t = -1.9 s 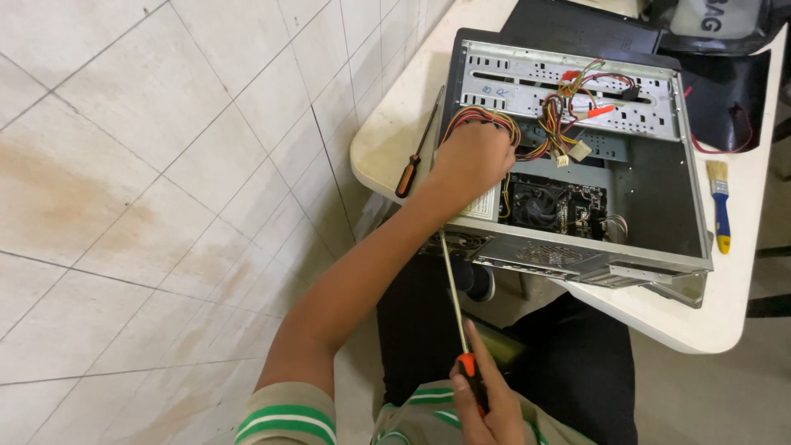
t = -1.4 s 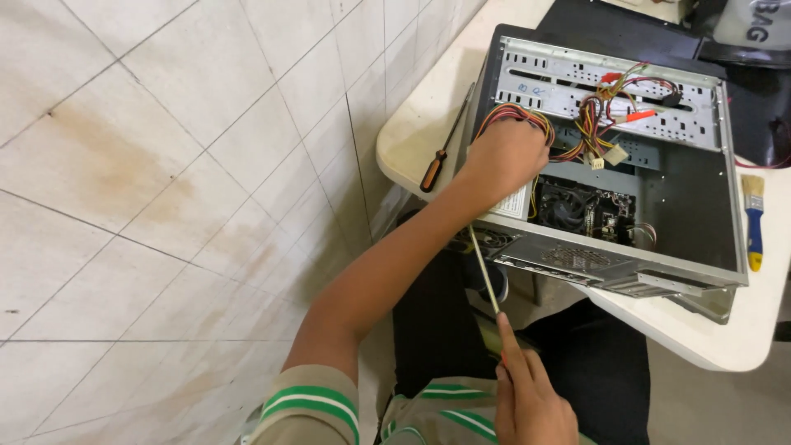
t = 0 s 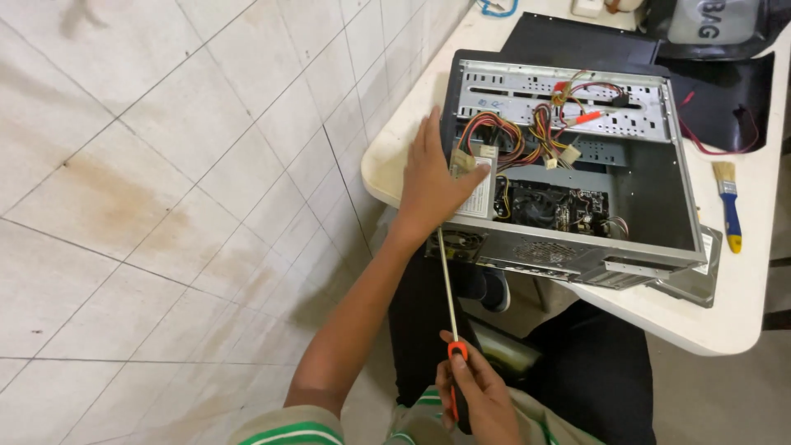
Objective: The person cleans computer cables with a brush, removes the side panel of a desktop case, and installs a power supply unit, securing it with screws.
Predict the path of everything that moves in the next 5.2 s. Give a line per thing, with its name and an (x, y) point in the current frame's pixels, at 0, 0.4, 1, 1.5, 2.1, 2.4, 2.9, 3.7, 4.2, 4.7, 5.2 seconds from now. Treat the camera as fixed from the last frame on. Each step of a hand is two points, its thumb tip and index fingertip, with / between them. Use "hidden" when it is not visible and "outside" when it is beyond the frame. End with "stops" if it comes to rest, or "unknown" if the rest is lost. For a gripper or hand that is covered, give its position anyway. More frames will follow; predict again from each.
long screwdriver with red and black handle: (455, 336) (454, 331) (461, 330) (601, 384) outside outside (710, 124) (743, 112) stops
open desktop computer case: (566, 167) (570, 171) (565, 166) (562, 158) (571, 140) (556, 152) (544, 160) (542, 158) (552, 156) (546, 158) (546, 158)
left hand: (488, 165)/(437, 109) (482, 179)/(438, 127) (474, 176)/(429, 125) (508, 179)/(452, 103) (490, 134)/(484, 126) (484, 146)/(475, 141) (481, 154)/(470, 144) (470, 151)/(458, 140) (493, 154)/(479, 144) (484, 131)/(478, 139) (629, 86)/(622, 73)
right hand: (454, 352)/(441, 335) (449, 345)/(427, 352) (453, 340)/(426, 349) (608, 427)/(589, 402) outside (737, 174)/(730, 157) (649, 186)/(645, 168) (742, 251)/(733, 247) (732, 258)/(728, 253) (730, 262)/(725, 258) (737, 248)/(730, 246)

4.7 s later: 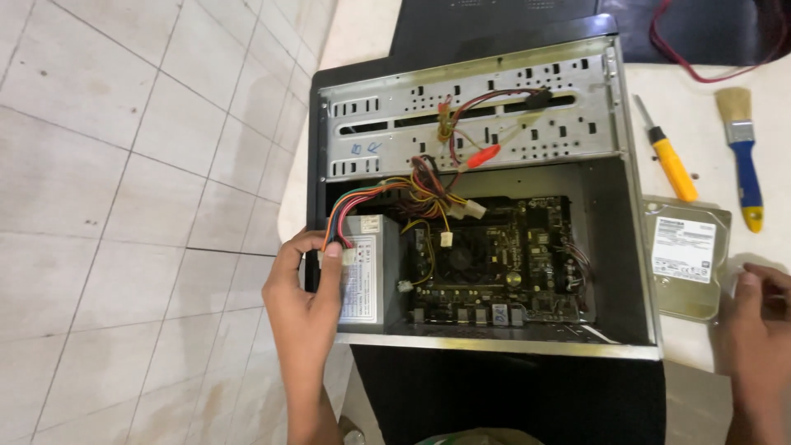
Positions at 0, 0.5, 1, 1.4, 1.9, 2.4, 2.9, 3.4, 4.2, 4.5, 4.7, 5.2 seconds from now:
hard disk drive: (682, 260) (682, 260) (675, 253) (670, 261) (779, 282) (660, 252) (605, 222) (612, 220) (581, 222) (561, 218) (603, 225) (540, 200)
multicolored power cable bundle: (423, 189) (423, 189) (423, 189) (423, 189) (423, 189) (423, 189) (423, 189) (423, 189) (423, 189) (423, 189) (385, 192) (372, 171)
left hand: (330, 247)/(331, 250) (474, 198)/(461, 178) (598, 127)/(588, 126) (561, 108)/(555, 112) (639, 194)/(620, 198) (673, 341)/(691, 264) (585, 190)/(586, 237) (600, 185)/(565, 231) (559, 130)/(553, 161) (570, 150)/(552, 159) (513, 112)/(534, 95) (462, 96)/(478, 77)
right hand: (748, 280)/(744, 270) (752, 274)/(745, 265) (643, 275)/(742, 265) (637, 284)/(746, 266) (782, 304)/outside (611, 298)/outside (659, 213)/(599, 207) (643, 207)/(578, 233) (761, 320)/(609, 202) (572, 259)/(619, 254) (607, 276)/(636, 304) (537, 249)/(572, 267)

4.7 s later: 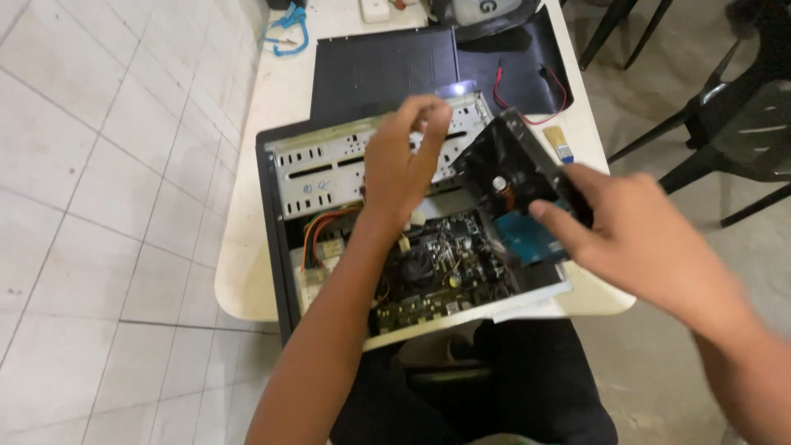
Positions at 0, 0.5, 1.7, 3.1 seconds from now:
hard disk drive: (519, 188) (471, 196) (449, 185) hidden
multicolored power cable bundle: (346, 213) (322, 211) (321, 207) (363, 211)
left hand: (450, 115)/(453, 114) (396, 129)/(404, 116) (401, 130)/(389, 115) (479, 222)/(427, 237)
right hand: (533, 212)/(555, 227) (479, 224)/(506, 232) (442, 201)/(460, 198) (602, 166)/(598, 151)

